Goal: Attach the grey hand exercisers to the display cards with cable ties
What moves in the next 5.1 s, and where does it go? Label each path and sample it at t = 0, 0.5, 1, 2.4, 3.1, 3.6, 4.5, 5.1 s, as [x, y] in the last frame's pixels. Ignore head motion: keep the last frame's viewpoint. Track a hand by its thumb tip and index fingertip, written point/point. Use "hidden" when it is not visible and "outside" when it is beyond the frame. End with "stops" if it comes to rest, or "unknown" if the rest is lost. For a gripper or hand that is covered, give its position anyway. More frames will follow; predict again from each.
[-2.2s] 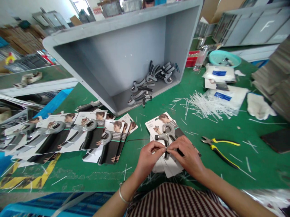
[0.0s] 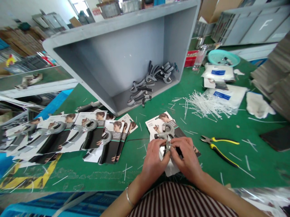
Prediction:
yellow and black cutting pliers: [214, 144] [214, 144] [214, 144] [210, 152] [184, 165] [174, 169] [158, 157] [162, 153]
grey hand exerciser: [168, 135] [168, 137] [171, 135] [149, 145] [149, 145] [149, 145] [150, 144] [151, 142]
printed display card: [167, 141] [167, 142] [168, 141] [155, 144] [155, 144] [155, 144] [156, 142] [157, 141]
left hand: [167, 152]/[167, 142] [168, 151]/[166, 139] [168, 150]/[167, 138] [194, 174]/[192, 157] [178, 168]/[179, 162] [179, 190]/[182, 171] [141, 144]/[140, 138] [142, 143]/[143, 140]
right hand: [173, 147]/[171, 148] [179, 149]/[178, 149] [184, 150]/[182, 150] [232, 179]/[220, 169] [193, 193]/[169, 163] unknown

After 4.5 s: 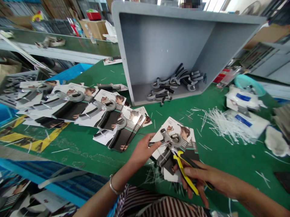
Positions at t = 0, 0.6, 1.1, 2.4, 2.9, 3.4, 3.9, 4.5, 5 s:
yellow and black cutting pliers: [182, 162] [183, 159] [178, 173] hidden hidden [214, 159] [218, 160] stops
grey hand exerciser: [169, 145] [170, 144] [167, 124] [175, 128] [108, 108] [121, 123] hidden hidden hidden
printed display card: [173, 145] [173, 144] [168, 122] [175, 131] [109, 108] [125, 130] hidden hidden hidden
printed display card: hidden hidden [190, 160] [190, 160] [190, 160] [190, 160] [190, 160] [190, 160] [208, 142]
white cable tie: hidden hidden hidden hidden hidden hidden hidden [217, 124] [226, 126]
left hand: [160, 142]/[159, 136] [162, 142]/[161, 138] [158, 131]/[159, 130] [171, 134]/[167, 132] [96, 111]/[95, 109] [133, 127]/[129, 117] [193, 138]/[189, 122] unknown
right hand: [187, 171]/[175, 167] [182, 166]/[180, 170] [194, 200]/[169, 185] unknown

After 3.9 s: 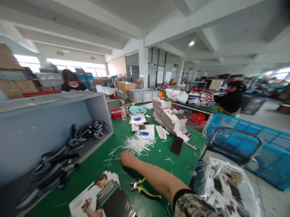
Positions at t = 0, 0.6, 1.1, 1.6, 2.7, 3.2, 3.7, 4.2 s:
printed display card: [103, 202] [103, 202] [113, 194] [110, 194] [101, 197] outside outside outside
white cable tie: hidden [128, 153] [130, 152] [126, 157] [116, 171] [82, 199] [82, 213] [86, 206]
right hand: [118, 159]/[120, 155] [130, 157]/[130, 157] [130, 155]/[131, 157] [127, 158]/[128, 161] [116, 174]/[119, 175] [76, 206]/[76, 206] outside outside

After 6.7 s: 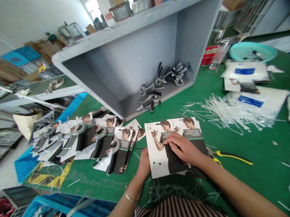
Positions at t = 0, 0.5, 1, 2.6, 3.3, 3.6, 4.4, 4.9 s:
printed display card: [165, 148] [165, 149] [165, 149] [169, 144] [175, 144] [182, 146] [182, 146] [170, 136]
white cable tie: hidden hidden hidden hidden hidden [197, 112] [174, 139] [205, 124]
left hand: [160, 151]/[161, 150] [161, 152]/[162, 151] [161, 153]/[161, 150] [161, 145]/[157, 135] [161, 145]/[159, 140] [161, 143]/[161, 138] [172, 147]/[173, 150] [153, 139]/[154, 138]
right hand: [170, 143]/[165, 145] [170, 143]/[165, 145] [170, 144]/[164, 146] [170, 144]/[167, 143] [204, 121]/[203, 121] [203, 113]/[203, 115] [174, 140]/[175, 143] [195, 126]/[196, 125]

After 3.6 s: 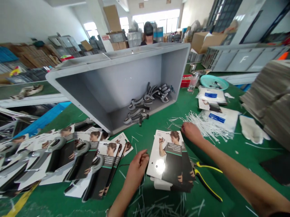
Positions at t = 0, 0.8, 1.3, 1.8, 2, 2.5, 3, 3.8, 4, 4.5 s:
printed display card: [166, 157] [166, 157] [155, 150] [161, 162] [163, 161] [172, 167] [171, 172] [166, 180] [165, 179] [168, 185]
white cable tie: [179, 127] [159, 152] [183, 137] [167, 154] [156, 152] [161, 138] [158, 146] [153, 164] [152, 163] [151, 167]
left hand: [147, 157]/[148, 151] [156, 160]/[157, 163] [139, 152]/[140, 152] [144, 150]/[146, 149] [146, 149]/[149, 146] [151, 157]/[150, 155] [145, 176]/[150, 179] [149, 168]/[143, 155] [140, 163]/[141, 154] [146, 162]/[146, 154]
right hand: [184, 127]/[184, 129] [159, 153]/[160, 156] [175, 140]/[176, 139] [159, 152]/[155, 150] [154, 151]/[151, 151] [156, 144]/[159, 145] [153, 149]/[157, 151] [151, 167]/[151, 159] [151, 166]/[151, 163] [150, 166]/[151, 168]

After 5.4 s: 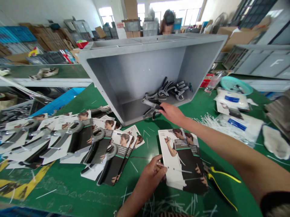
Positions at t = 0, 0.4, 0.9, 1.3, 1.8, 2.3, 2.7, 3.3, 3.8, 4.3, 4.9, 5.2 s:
grey hand exerciser: [152, 104] [180, 144] [180, 154] [183, 155] [184, 154] [184, 154] [185, 154] [182, 157] [182, 157] [185, 156] stops
white cable tie: hidden hidden hidden hidden hidden hidden hidden hidden [170, 174] [180, 169] [182, 172] [180, 170]
left hand: [163, 166]/[161, 155] [165, 145]/[163, 134] [168, 143]/[171, 139] [180, 149]/[182, 149] [180, 148]/[182, 148] [181, 152]/[184, 151] [184, 150]/[183, 153] [183, 179]/[171, 164] [169, 174]/[174, 171] [179, 171]/[180, 170] [182, 174]/[183, 173] [180, 172]/[180, 173]
right hand: [161, 111]/[161, 110] [191, 146]/[188, 152] [187, 164]/[184, 163] [182, 150]/[183, 153] [182, 156]/[183, 159] [182, 153]/[181, 156] [182, 150]/[180, 146] [188, 170]/[186, 170] [183, 170]/[184, 172] [183, 171]/[184, 173] [184, 172]/[187, 177] [183, 173]/[184, 173]

